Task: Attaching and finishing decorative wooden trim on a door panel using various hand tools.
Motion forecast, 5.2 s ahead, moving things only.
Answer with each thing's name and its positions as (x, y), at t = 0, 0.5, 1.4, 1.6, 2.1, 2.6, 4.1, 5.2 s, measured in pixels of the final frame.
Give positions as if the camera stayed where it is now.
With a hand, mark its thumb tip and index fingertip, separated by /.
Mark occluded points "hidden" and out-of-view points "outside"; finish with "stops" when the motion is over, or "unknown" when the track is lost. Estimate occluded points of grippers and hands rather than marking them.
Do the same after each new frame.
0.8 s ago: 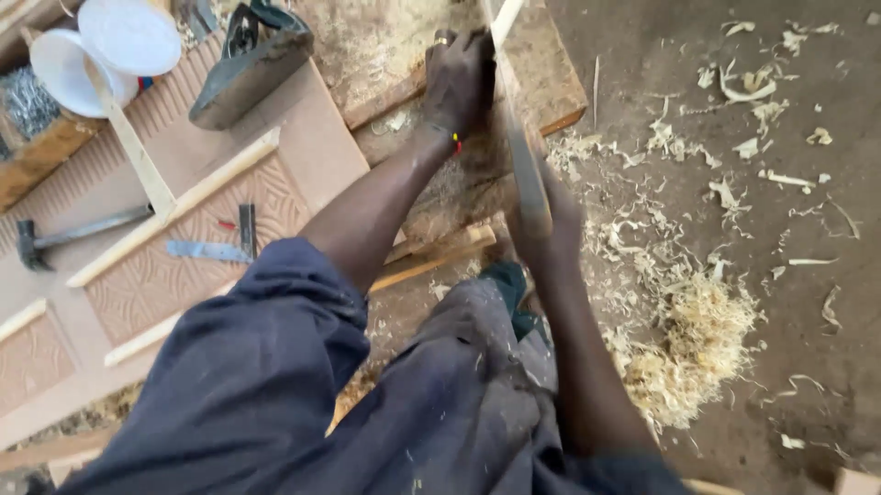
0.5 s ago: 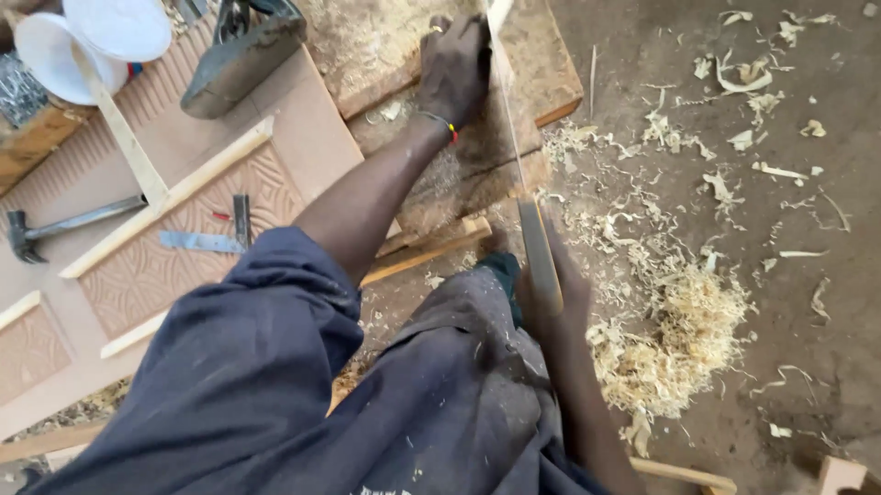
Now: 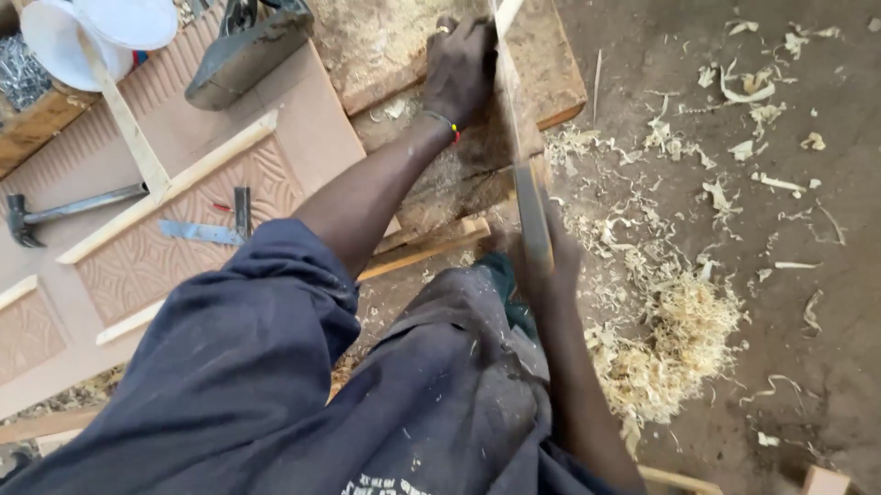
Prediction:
hand saw with orange and black handle: (519, 151) (509, 75) outside (330, 9) (324, 8) (351, 72) stops
short mitred wooden trim piece: (500, 28) (506, 36) (384, 106) (364, 174) (311, 151) (348, 159) (295, 171) (287, 172)
left hand: (475, 40)/(493, 31) (482, 47)/(494, 35) (394, 116)/(389, 108) (353, 154)/(340, 145) (371, 149)/(364, 142) (312, 194)/(297, 176) (271, 186)/(276, 177) (266, 188)/(273, 175)
right hand: (523, 226)/(535, 185) (511, 176)/(535, 126) (465, 106)/(469, 81) (398, 112)/(365, 58) (360, 106)/(371, 114) (333, 153)/(338, 147) (298, 163)/(305, 162) (292, 174)/(299, 178)

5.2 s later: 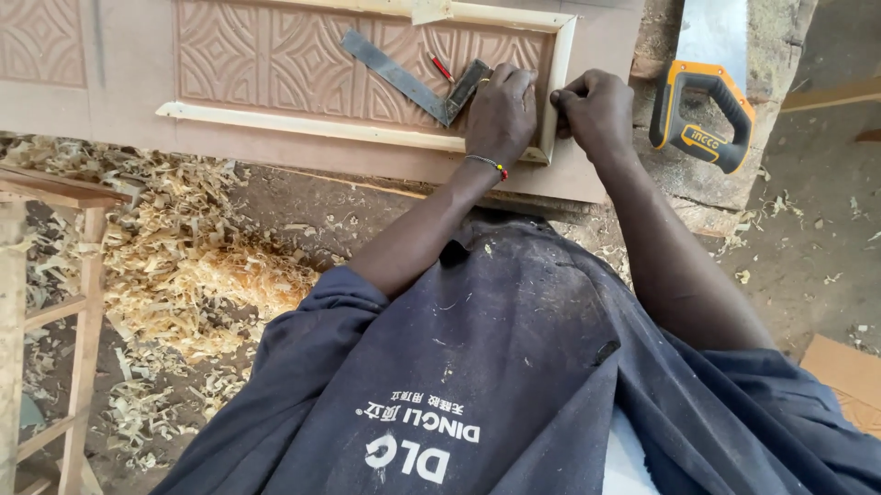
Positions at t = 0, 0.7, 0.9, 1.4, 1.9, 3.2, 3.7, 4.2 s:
hand saw with orange and black handle: (710, 66) (710, 66) (710, 66) (715, 60) (744, 57) (845, 1) hidden hidden
short mitred wooden trim piece: (556, 88) (558, 88) (555, 92) (553, 90) (556, 94) (695, 185) (643, 238) (679, 237)
metal hand plane: outside outside outside outside outside hidden (860, 156) (854, 308)
left hand: (525, 88)/(534, 78) (527, 89)/(539, 71) (543, 91)/(573, 86) (557, 118)/(546, 124) (562, 117)/(543, 122) (683, 204)/(684, 176) (644, 251)/(644, 254) (679, 250)/(675, 248)
right hand: (554, 92)/(562, 101) (556, 100)/(563, 113) (562, 102)/(569, 114) (661, 152)/(684, 112) (683, 153)/(697, 111) unknown

